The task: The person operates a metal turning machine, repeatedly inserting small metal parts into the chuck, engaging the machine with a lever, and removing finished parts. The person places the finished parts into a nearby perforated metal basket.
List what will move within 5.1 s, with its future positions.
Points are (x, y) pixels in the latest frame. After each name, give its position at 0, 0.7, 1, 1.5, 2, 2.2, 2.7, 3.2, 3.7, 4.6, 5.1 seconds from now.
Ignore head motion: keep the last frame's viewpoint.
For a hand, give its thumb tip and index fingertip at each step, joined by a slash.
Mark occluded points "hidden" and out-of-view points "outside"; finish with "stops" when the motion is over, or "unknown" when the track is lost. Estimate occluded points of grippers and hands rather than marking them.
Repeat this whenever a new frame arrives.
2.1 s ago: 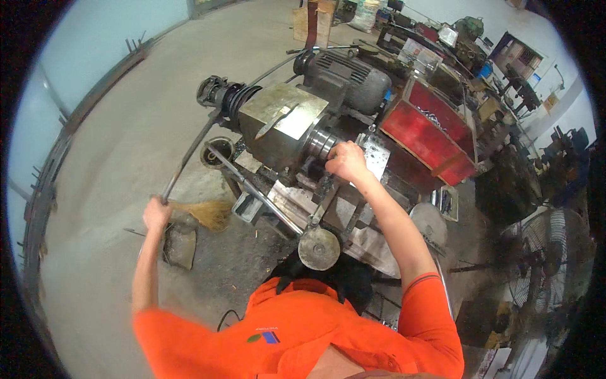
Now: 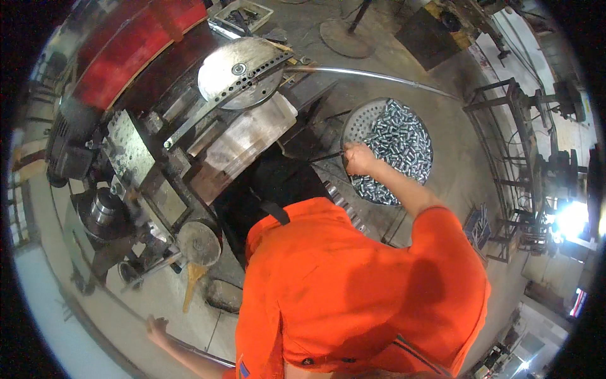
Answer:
long bent steel clamping lever: (128, 309) (125, 308) (139, 322) (139, 322) (139, 322) (139, 322) (141, 307) (141, 316) (141, 322) stops
chrome feed lever with large disc: (369, 75) (369, 75) (369, 75) (369, 75) (369, 75) (369, 75) hidden hidden hidden (357, 75) (337, 135)
small cylindrical metal part: (345, 151) (330, 147) (203, 204) (160, 236) (140, 239) (119, 217) (117, 189) (115, 185) (111, 194) stops
left hand: (149, 315)/(153, 316) (150, 318)/(140, 318) (163, 228)/(177, 220) (165, 225)/(177, 229) (143, 233)/(156, 238) (135, 277)/(134, 269) (191, 330)/(187, 333) (177, 349)/(177, 350) (163, 296)/(161, 296) (137, 277)/(144, 276) (138, 273)/(139, 272)
right hand: (350, 166)/(349, 161) (334, 169)/(328, 154) (244, 218)/(214, 208) (195, 243)/(176, 237) (167, 243)/(156, 242) (143, 212)/(134, 209) (131, 187)/(126, 184) (128, 184)/(124, 180) (134, 168)/(119, 167) (385, 91)/(387, 82) (360, 164)/(354, 158)

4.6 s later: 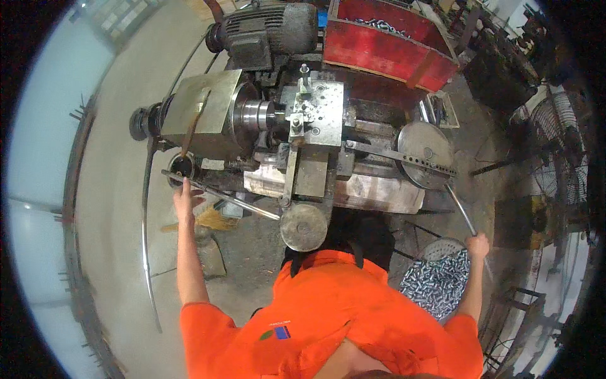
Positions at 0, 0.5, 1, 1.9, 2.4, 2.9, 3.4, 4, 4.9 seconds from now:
long bent steel clamping lever: (145, 204) (145, 204) (145, 204) (145, 204) (145, 204) (149, 192) (151, 187) (160, 187) hidden
chrome feed lever with large disc: (467, 218) (427, 245) (438, 234) (480, 220) stops
small cylindrical metal part: (278, 117) (278, 117) (278, 117) (278, 117) (278, 117) (272, 117) (270, 116) (340, 20) hidden
left hand: (187, 179)/(191, 184) (193, 178)/(193, 177) (191, 179)/(192, 181) (238, 203)/(230, 206) (228, 216)/(222, 213) (152, 239)/(145, 240) (154, 234)/(151, 239) (174, 232)/(165, 233) (249, 179)/(246, 178)
right hand: (469, 242)/(475, 237) (417, 275)/(416, 267) (433, 264)/(438, 256) (416, 252)/(420, 239) (407, 172)/(406, 151) (278, 132)/(282, 123) (277, 131)/(280, 123) (332, 63)/(330, 42) (425, 269)/(426, 269)

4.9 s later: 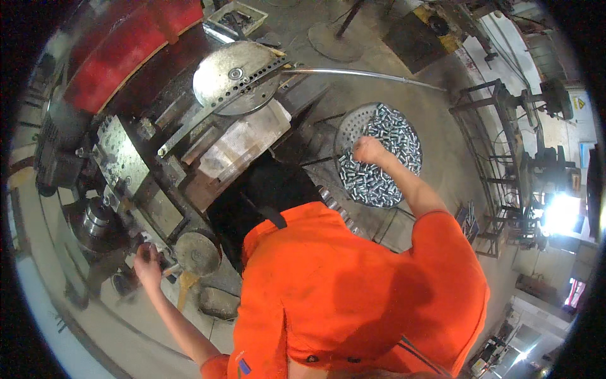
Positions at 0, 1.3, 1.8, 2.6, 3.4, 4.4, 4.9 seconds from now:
long bent steel clamping lever: hidden (135, 352) (135, 352) hidden hidden (134, 320) (134, 315)
small cylindrical metal part: (358, 144) (173, 253) (166, 262) (174, 238) (175, 220) (106, 199) (105, 198)
left hand: (152, 246)/(151, 247) (169, 239)/(200, 235) (163, 244)/(191, 244) (166, 237)/(176, 245) (173, 227)/(175, 227) (190, 340)/(189, 343) (187, 338)/(187, 343)
right hand: (357, 154)/(359, 152) (234, 248)/(188, 242) (221, 255)/(183, 253) (204, 258)/(196, 246) (204, 241)/(204, 234) (122, 194)/(120, 190) (125, 194)/(120, 190)

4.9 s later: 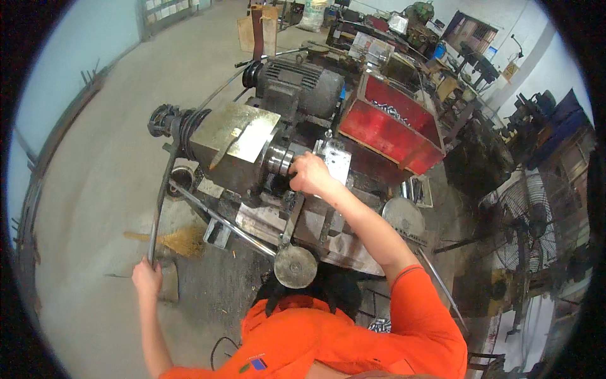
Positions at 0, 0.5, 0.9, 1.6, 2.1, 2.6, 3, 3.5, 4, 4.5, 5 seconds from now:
long bent steel clamping lever: (160, 199) (136, 185) (134, 206) (134, 206) (134, 206) (134, 206) (134, 206) (134, 206) (134, 206) (138, 189) (148, 193)
chrome feed lever with large disc: (441, 282) (441, 282) (441, 282) (431, 285) (397, 295) (421, 292) (446, 273) stops
steel tool carriage block: (334, 162) (334, 162) (334, 162) (328, 172) (325, 171) (324, 171) (327, 172) (332, 168) stops
left hand: (154, 265)/(147, 265) (114, 230)/(110, 224) (212, 241)/(205, 233) (184, 200)/(186, 204) (196, 194)/(196, 201) (195, 197)/(197, 204) (191, 209)/(188, 212) (216, 238)/(205, 236) (195, 238)/(193, 231) (126, 231)/(119, 229) (142, 237)/(134, 239)
right hand: (298, 181)/(295, 174) (301, 181)/(295, 172) (370, 227)/(369, 213) (425, 290)/(430, 287) (384, 313)/(384, 308) (416, 301)/(426, 293) (415, 279)/(434, 269) (373, 291)/(377, 280) (342, 204)/(341, 187) (291, 180)/(295, 174) (290, 178)/(293, 171)

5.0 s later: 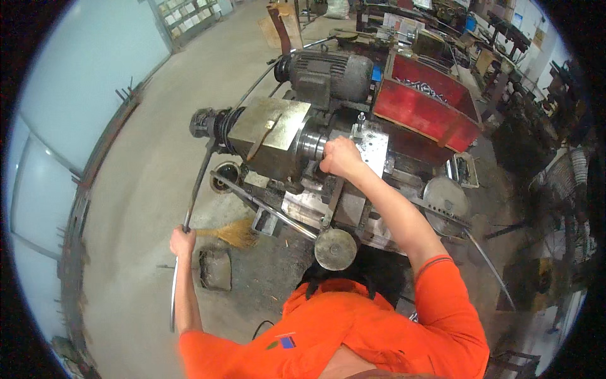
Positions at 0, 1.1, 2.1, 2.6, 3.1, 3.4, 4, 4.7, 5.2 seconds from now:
long bent steel clamping lever: (196, 189) (207, 195) (207, 195) (207, 195) (205, 195) (206, 193) (189, 173) (184, 198) (184, 198)
chrome feed lever with large disc: (490, 265) (490, 265) (490, 265) (490, 265) (490, 265) (490, 265) (490, 265) (488, 261) (460, 281)
small cylindrical metal part: hidden hidden (422, 301) (359, 156) (331, 149) (333, 148) (341, 151) (326, 152) (326, 152)
left hand: (191, 229)/(185, 232) (296, 212)/(296, 205) (291, 205)/(288, 202) (216, 204)/(214, 196) (208, 253)/(197, 252) (203, 249)/(195, 249) (171, 213)/(166, 206) (244, 219)/(240, 212) (236, 187)/(239, 194)
right hand: (328, 164)/(332, 157) (459, 212)/(461, 196) (421, 310)/(424, 310) (373, 183)/(363, 168) (333, 161)/(329, 155) (334, 160)/(329, 155) (351, 171)/(342, 155) (478, 270)/(488, 257) (454, 300)/(461, 298)

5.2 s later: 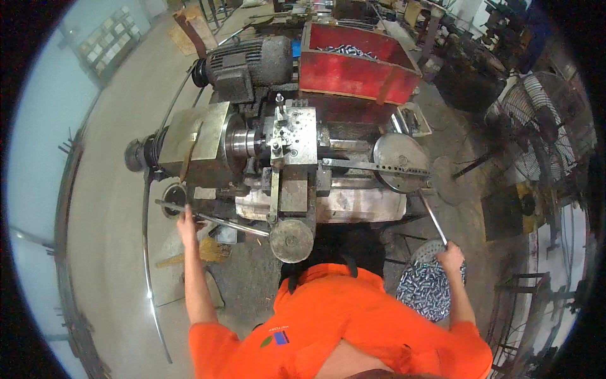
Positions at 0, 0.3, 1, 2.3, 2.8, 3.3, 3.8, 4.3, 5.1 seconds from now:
long bent steel clamping lever: (145, 232) (145, 232) (145, 232) (145, 232) (145, 229) (151, 232) (160, 218) (158, 225) hidden
chrome feed lever with large disc: (440, 233) (415, 244) (452, 216) (460, 212) (461, 213) stops
small cylindrical metal part: (263, 142) (263, 142) (263, 142) (263, 142) (277, 134) (277, 130) (282, 132) hidden hidden
left hand: (187, 204)/(194, 209) (188, 202)/(196, 207) (193, 202)/(200, 207) (230, 239)/(224, 237) (152, 243)/(142, 235) (156, 254)/(153, 259) (175, 262)/(165, 266) (225, 217)/(219, 207) (231, 198)/(227, 199)
right hand: (440, 253)/(447, 248) (409, 268)/(410, 262) (458, 231)/(465, 216) (439, 211)/(453, 191) (272, 150)/(269, 142) (269, 148)/(269, 144) (283, 141)/(287, 135) (318, 211)/(300, 193) (416, 271)/(415, 267)

